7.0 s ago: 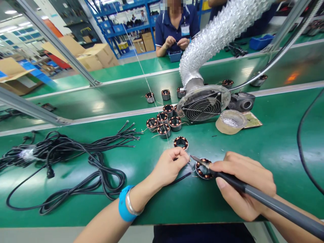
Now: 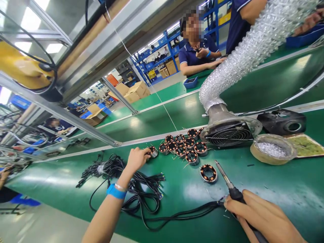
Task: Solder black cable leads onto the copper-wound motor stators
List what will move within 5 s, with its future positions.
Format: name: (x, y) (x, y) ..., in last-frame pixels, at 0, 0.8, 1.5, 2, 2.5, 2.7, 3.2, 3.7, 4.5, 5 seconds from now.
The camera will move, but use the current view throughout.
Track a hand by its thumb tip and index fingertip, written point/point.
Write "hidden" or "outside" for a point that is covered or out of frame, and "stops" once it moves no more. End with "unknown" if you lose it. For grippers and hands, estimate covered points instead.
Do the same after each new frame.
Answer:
soldering iron: (243, 206) (258, 232) (259, 220) (295, 242) outside outside outside outside outside (261, 234)
copper-wound stator: hidden (234, 210) (236, 204) (240, 207) (240, 206) (240, 206) (240, 206) (240, 206) (240, 206) (230, 208)
copper-wound stator: (152, 152) (169, 159) stops
black power cable: (147, 219) (136, 216) (145, 208) (147, 207) (147, 206) (148, 206) (148, 206) (148, 206) (146, 206) (145, 208)
left hand: (150, 154)/(151, 152) (216, 198)/(221, 202) (222, 196)/(220, 204) (224, 197)/(222, 207) (225, 197)/(222, 207) (225, 197)/(222, 207) (225, 198)/(223, 207) (225, 197)/(223, 208) (225, 199)/(222, 210) (223, 201)/(219, 215)
right hand: (242, 207)/(227, 204) (237, 204)/(226, 206) (235, 201)/(230, 196) (260, 215)/(243, 197) (280, 223)/(269, 216) (281, 225)/(268, 217) (277, 228)/(264, 218) outside/(262, 237) (254, 210)/(244, 201) (236, 209)/(223, 202)

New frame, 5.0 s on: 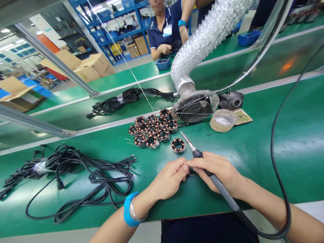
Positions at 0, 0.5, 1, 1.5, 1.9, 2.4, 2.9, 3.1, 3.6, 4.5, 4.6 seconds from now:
soldering iron: (213, 178) (213, 178) (216, 181) (214, 178) (213, 180) (215, 174) (238, 181) (260, 183) (252, 180) (268, 182) (268, 164)
copper-wound stator: (193, 169) (193, 170) (196, 167) (199, 167) (196, 166) (199, 164) (201, 163) stops
black power cable: (110, 191) (109, 191) (107, 196) (99, 202) (102, 200) (108, 193) (110, 190) (111, 190) (112, 190) stops
thin solder wire: (143, 93) (143, 93) (143, 93) (143, 93) (142, 91) (145, 102) (145, 106) (146, 108) (148, 109) stops
left hand: (189, 164)/(185, 176) (189, 167)/(188, 178) (190, 166)/(187, 176) (193, 167)/(189, 175) (193, 169)/(189, 174) (193, 162)/(186, 171) (194, 162)/(189, 171) stops
right hand: (197, 167)/(188, 164) (198, 168)/(189, 165) (199, 169)/(192, 167) (197, 173)/(193, 166) (199, 172)/(193, 170) (202, 165)/(194, 161) (219, 172)/(211, 159) (233, 176)/(223, 167) (229, 176)/(221, 171) (240, 166)/(235, 157) (242, 151)/(241, 141)

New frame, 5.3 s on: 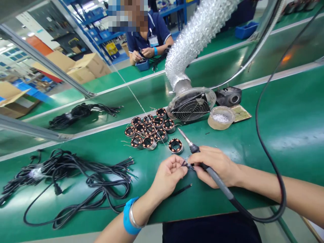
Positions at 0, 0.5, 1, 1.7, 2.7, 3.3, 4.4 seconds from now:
soldering iron: (210, 171) (210, 169) (207, 166) (203, 171) (210, 161) stops
copper-wound stator: (198, 166) (196, 163) (196, 164) (194, 171) (218, 198) stops
copper-wound stator: (175, 146) (175, 146) (175, 146) (175, 146) (198, 159) stops
black power cable: (106, 194) (109, 189) (108, 189) (106, 197) (146, 210) stops
thin solder wire: (142, 108) (141, 111) (142, 110) (144, 107) (141, 108) (157, 105) (157, 108)
left hand: (190, 166)/(184, 168) (184, 162)/(182, 168) (187, 164)/(186, 165) (185, 184)/(194, 175) (188, 166)/(185, 170) (190, 151)/(184, 156) (190, 157)/(184, 165)
right hand: (198, 165)/(189, 165) (195, 164)/(188, 162) (194, 164)/(188, 157) (193, 162)/(186, 161) (195, 168)/(193, 153) (195, 166)/(194, 152) (196, 167)/(196, 152)

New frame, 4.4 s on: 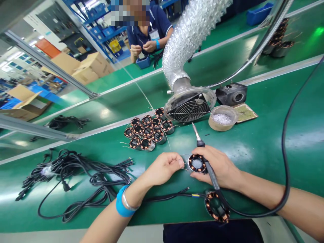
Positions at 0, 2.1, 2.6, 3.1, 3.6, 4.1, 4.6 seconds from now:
soldering iron: (209, 167) hidden (217, 160) (207, 165) (198, 171) (199, 168) (204, 162)
copper-wound stator: (197, 163) hidden (195, 168) (191, 167) stops
black power cable: (157, 198) outside (91, 200) (82, 207) (88, 199) (91, 200) (94, 198)
thin solder wire: (153, 109) (73, 113) (135, 111) (148, 102) (159, 102) (146, 107) (140, 113)

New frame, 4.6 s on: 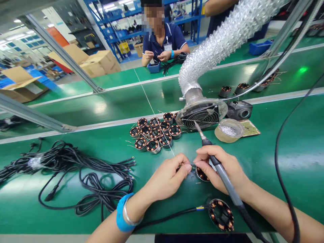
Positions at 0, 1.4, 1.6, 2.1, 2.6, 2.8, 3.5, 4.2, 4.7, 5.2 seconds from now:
soldering iron: (219, 168) (241, 170) (237, 175) (235, 196) (237, 192) (234, 192) (235, 192) (235, 192) (238, 192) (237, 188)
black power cable: (101, 196) (108, 191) stops
right hand: (200, 160)/(196, 154) (219, 164)/(215, 163) (217, 169)/(211, 165) (216, 182)/(207, 176) (217, 179)/(209, 174) (215, 180)/(207, 175) (218, 179)/(209, 175) (218, 180)/(208, 175) (219, 180)/(209, 175) (217, 176)/(208, 167)

